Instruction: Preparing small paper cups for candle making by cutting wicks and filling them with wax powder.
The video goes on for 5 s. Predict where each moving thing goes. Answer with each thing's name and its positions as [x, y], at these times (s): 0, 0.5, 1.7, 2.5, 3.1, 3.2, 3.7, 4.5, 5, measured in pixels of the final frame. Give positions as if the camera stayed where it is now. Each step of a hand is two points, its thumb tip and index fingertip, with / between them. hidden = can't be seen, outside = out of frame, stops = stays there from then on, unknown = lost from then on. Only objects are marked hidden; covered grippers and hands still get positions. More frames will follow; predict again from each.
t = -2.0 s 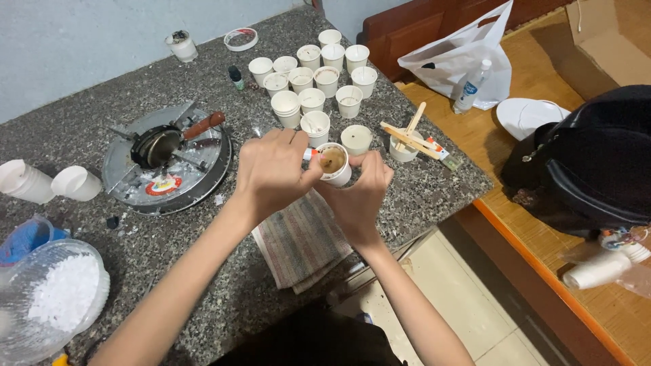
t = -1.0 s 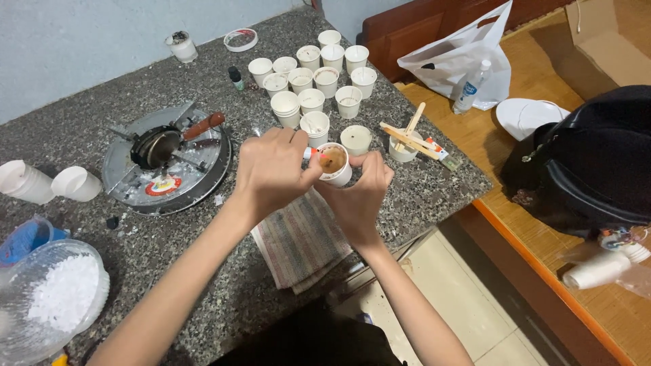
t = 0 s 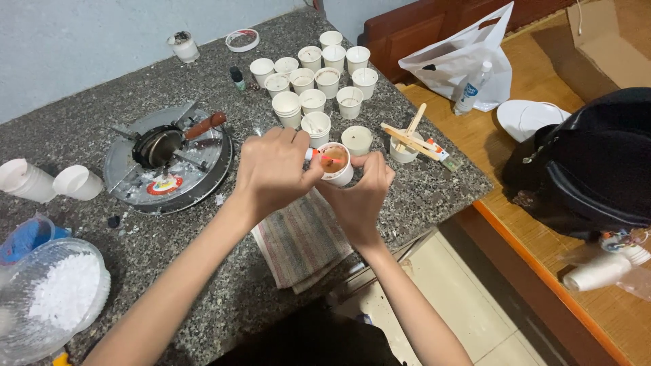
paper cup candle with orange glow: [335, 164] [335, 164] [335, 162] [344, 162] [347, 175] [346, 175] [344, 173] [322, 159] [318, 162]
orange and white lighter: [312, 155] [311, 155] [303, 151] [198, 159] [191, 196] [190, 199] [200, 207] [207, 213] [240, 213]
left hand: [324, 153]/[298, 161] [323, 153]/[296, 159] [315, 155]/[290, 157] [172, 159]/[222, 171] [167, 195]/[214, 209] [167, 199]/[213, 211] [186, 209]/[219, 224] [196, 214]/[225, 228] [249, 247]/[258, 228]
right hand: [308, 171]/[350, 167] [310, 171]/[350, 167] [314, 170]/[352, 166] [329, 178]/[355, 158] [334, 189]/[354, 173] [332, 193]/[357, 167] [330, 186]/[358, 147] [309, 173]/[332, 134] [322, 191]/[318, 204]

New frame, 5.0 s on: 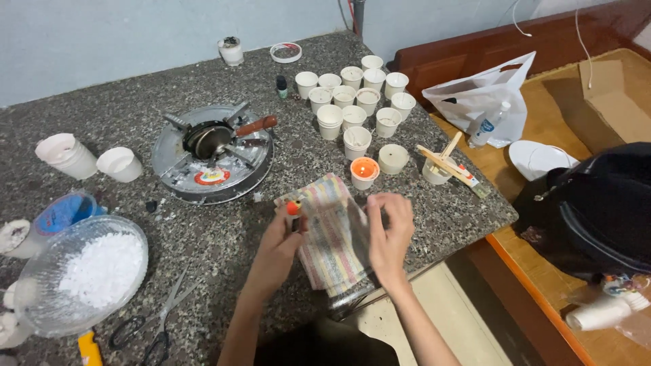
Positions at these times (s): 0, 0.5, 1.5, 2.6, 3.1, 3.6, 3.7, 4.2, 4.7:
orange and white lighter: [293, 209] [30, 272] hidden outside stops
clear bowl of white wax powder: [83, 274] [83, 274] [83, 274] [149, 253] [110, 263] [104, 264] stops
small metal pot with wooden handle and spoon: [213, 140] [213, 140] [213, 140] [214, 138] [208, 111] [204, 123] [206, 121] [237, 130] [239, 139]
round metal portable stove: [213, 154] [213, 154] [213, 154] [213, 154] [213, 154] [212, 153] [209, 153] [222, 179] [228, 181]
left hand: [298, 243]/[309, 226] [81, 281]/[80, 274] outside [94, 305]/[85, 283] [33, 302]/outside [185, 189]/[171, 185] [176, 183]/[137, 165] [204, 218]/[173, 189] [222, 231]/[219, 235]
right hand: [373, 198]/[367, 210] [336, 241]/[349, 209] [367, 236]/[358, 217] [262, 136]/[250, 117] [248, 121]/[265, 122] [237, 149]/[249, 151] [237, 149]/[250, 150] [266, 165]/[273, 173] [271, 173]/[277, 178]

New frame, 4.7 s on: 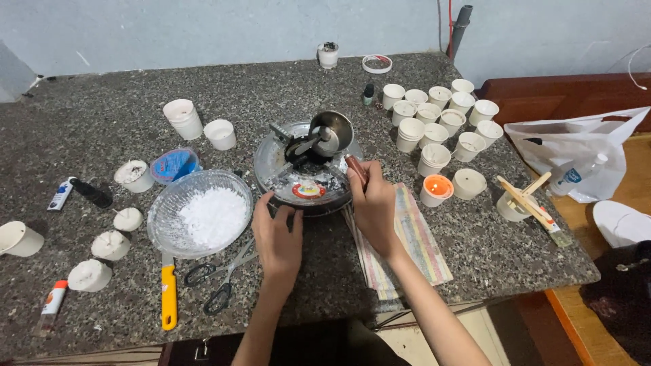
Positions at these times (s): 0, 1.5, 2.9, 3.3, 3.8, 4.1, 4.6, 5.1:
small metal pot with wooden handle and spoon: [331, 133] [330, 132] [332, 130] [330, 130] [312, 144] [306, 148] [304, 150] [316, 144]
left hand: [297, 211]/[292, 215] [315, 216]/[295, 222] [296, 228]/[283, 193] [310, 218]/[296, 227] [295, 217]/[306, 225] [297, 220]/[310, 224] [297, 222]/[311, 222] [289, 212]/[289, 230]
right hand: [353, 169]/[357, 176] [343, 171]/[352, 179] [344, 167]/[354, 174] [343, 166]/[357, 171] [328, 178]/[350, 184] [328, 178]/[350, 186] [329, 179]/[350, 188] [331, 173]/[351, 182]

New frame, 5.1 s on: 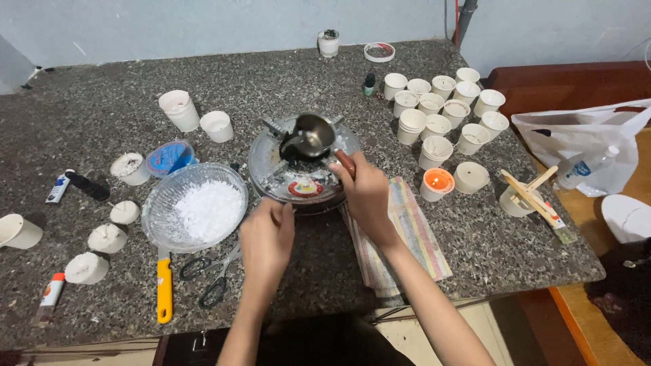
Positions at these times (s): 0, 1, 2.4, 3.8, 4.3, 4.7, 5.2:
small metal pot with wooden handle and spoon: [312, 136] [319, 121] [454, 223] [463, 219] stops
left hand: [285, 205]/[284, 224] [278, 166]/[283, 161] [307, 183]/[301, 146] [289, 205]/[276, 176] [272, 178]/[265, 146] [274, 193]/[269, 168] [276, 181]/[278, 164]
right hand: [328, 165]/[349, 175] [329, 177]/[348, 175] [475, 264]/[489, 278] [352, 149]/[326, 118] [322, 147]/[323, 124] [295, 223]/[342, 165] [288, 214]/[336, 161]

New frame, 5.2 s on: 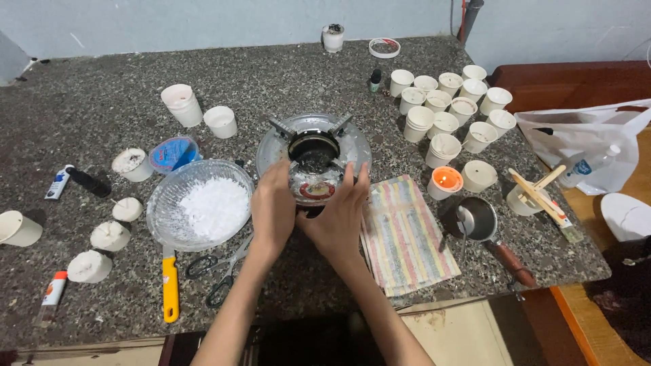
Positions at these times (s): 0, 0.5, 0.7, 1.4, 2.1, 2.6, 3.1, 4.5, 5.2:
round metal portable stove: [313, 163] [317, 150] stops
small black knob: [239, 163] [250, 160] [255, 160] [270, 156] [284, 201] [287, 203] [290, 202] [296, 197] hidden
left hand: [286, 179]/[287, 161] [293, 154]/[294, 144] [242, 141]/[239, 138] [275, 169]/[281, 150] [293, 208]/[293, 196] [298, 203]/[293, 197] [301, 202]/[296, 198] [300, 197]/[293, 211] [299, 195]/[295, 209]
right hand: [299, 213]/[349, 160] [292, 200]/[352, 152] [303, 193]/[352, 149] [332, 183]/[349, 155] [347, 164]/[354, 161] [346, 167]/[354, 164] [345, 165]/[351, 160] [336, 159]/[344, 160] [334, 159]/[342, 159]

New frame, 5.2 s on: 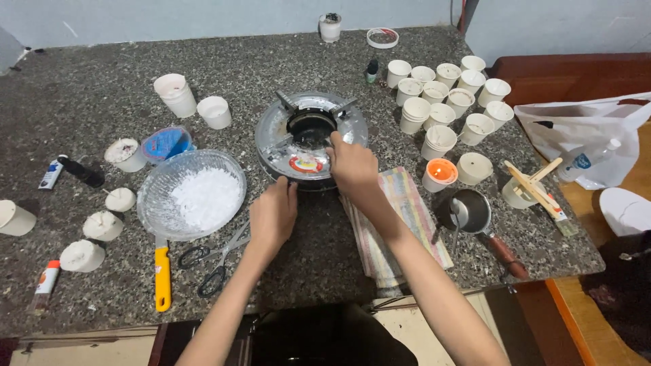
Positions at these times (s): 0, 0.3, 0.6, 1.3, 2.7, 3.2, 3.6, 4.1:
left hand: [292, 185]/[288, 199] [302, 189]/[287, 202] [290, 140]/[285, 131] [299, 138]/[293, 140] [294, 135]/[291, 139] [294, 140]/[295, 137] [296, 129]/[299, 127] [298, 134]/[292, 124]
right hand: [328, 150]/[336, 149] [326, 151]/[335, 150] [323, 150]/[330, 146] [320, 153]/[326, 146] stops

